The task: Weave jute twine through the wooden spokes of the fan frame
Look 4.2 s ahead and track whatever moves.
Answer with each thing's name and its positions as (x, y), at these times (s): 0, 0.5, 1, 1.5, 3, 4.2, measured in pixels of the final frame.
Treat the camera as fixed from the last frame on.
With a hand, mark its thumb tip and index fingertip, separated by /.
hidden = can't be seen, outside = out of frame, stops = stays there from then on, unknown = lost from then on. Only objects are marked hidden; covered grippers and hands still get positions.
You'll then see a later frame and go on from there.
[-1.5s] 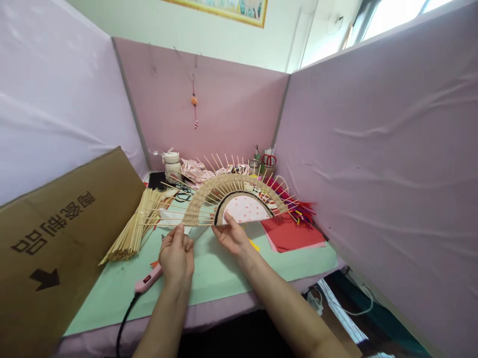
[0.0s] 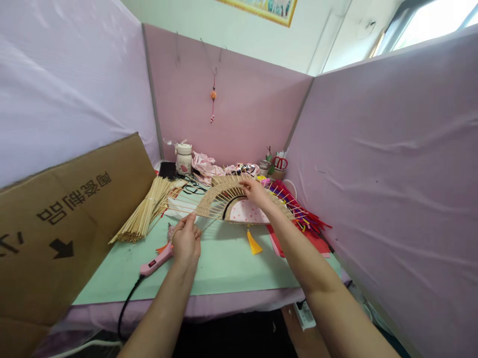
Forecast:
pink hot glue gun: (158, 260) (158, 260) (158, 260) (158, 260) (166, 253) (154, 255)
right hand: (242, 188)/(236, 186) (238, 186)/(228, 183) (233, 191)/(225, 182) (205, 218)/(205, 221) stops

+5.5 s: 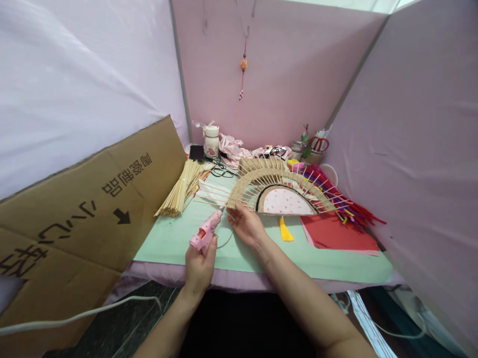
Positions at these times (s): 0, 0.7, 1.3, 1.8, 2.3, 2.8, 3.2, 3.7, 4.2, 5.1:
pink hot glue gun: (206, 232) (207, 232) (208, 231) (209, 231) (174, 241) (197, 223) stops
left hand: (217, 237)/(215, 231) (216, 237)/(218, 225) (219, 236)/(218, 218) (219, 235)/(217, 217) (186, 242)/(187, 240) (202, 229)/(191, 223) (221, 225)/(218, 216) (224, 226)/(229, 225) (199, 199)/(195, 194) (219, 197)/(206, 190)

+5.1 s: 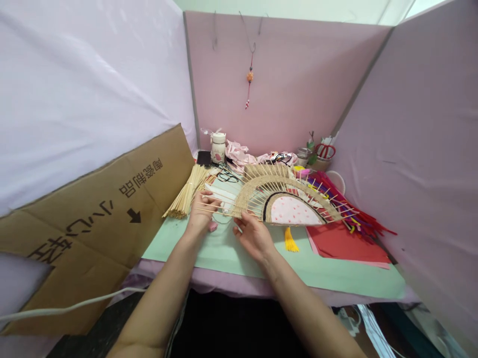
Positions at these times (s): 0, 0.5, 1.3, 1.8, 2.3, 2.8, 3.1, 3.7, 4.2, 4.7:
left hand: (223, 201)/(211, 194) (254, 205)/(243, 202) (211, 230)/(198, 221) (233, 216)/(231, 215) (234, 216)/(231, 218) (230, 220)/(230, 218) (216, 228)/(213, 222) (220, 222)/(216, 219) (201, 215)/(198, 213) (202, 209)/(199, 208)
right hand: (241, 213)/(245, 211) (250, 214)/(253, 212) (249, 208)/(252, 210) (247, 212)/(250, 215) (243, 215)/(247, 215) (242, 216)/(246, 218) (244, 218)/(249, 219) (248, 224)/(252, 224) stops

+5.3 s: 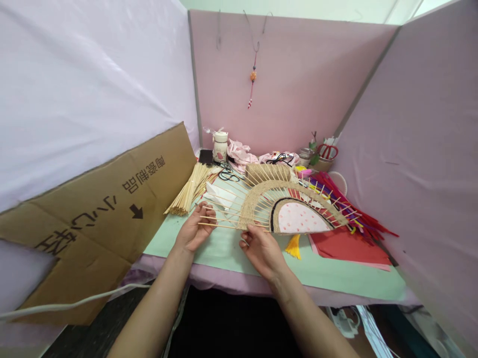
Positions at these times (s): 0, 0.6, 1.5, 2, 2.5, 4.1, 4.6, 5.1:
semicircular fan frame with wooden spokes and woven jute: (291, 202) (296, 201) (291, 201) (287, 202) (279, 197) (276, 228) (292, 225) (286, 222)
left hand: (207, 207)/(205, 205) (258, 221)/(253, 215) (237, 219)/(237, 219) (237, 214)/(240, 216) (232, 206)/(233, 205) (231, 165)/(238, 164) (241, 157)/(247, 157) (242, 155)/(252, 152)
right hand: (248, 225)/(253, 225) (254, 222)/(256, 221) (246, 224)/(248, 219) (242, 225)/(243, 220) (285, 220)/(283, 222) unknown

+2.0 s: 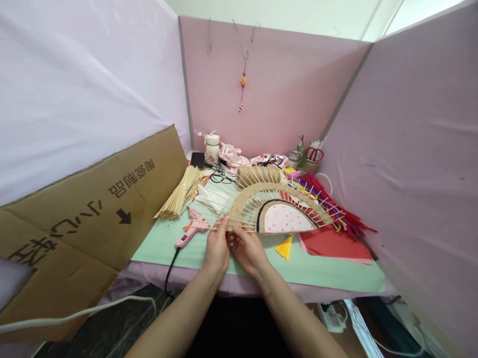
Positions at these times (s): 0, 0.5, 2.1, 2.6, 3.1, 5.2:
semicircular fan frame with wooden spokes and woven jute: (276, 203) (269, 198) (266, 229) (281, 225) (276, 222) (266, 235)
left hand: (228, 216)/(231, 218) (223, 208)/(225, 207) (222, 168)/(229, 166) (232, 160)/(237, 160) (232, 158)/(242, 155) (214, 174)/(217, 166)
right hand: (233, 226)/(234, 222) (275, 220)/(273, 223) unknown

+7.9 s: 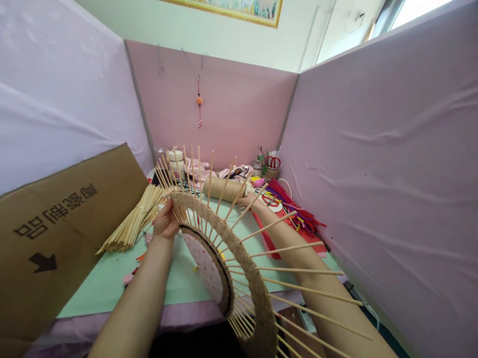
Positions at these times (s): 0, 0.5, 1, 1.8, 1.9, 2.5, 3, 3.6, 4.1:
spool of jute twine: hidden hidden (233, 185) (239, 188) (239, 188) (222, 192) (223, 187) (213, 186) (189, 182)

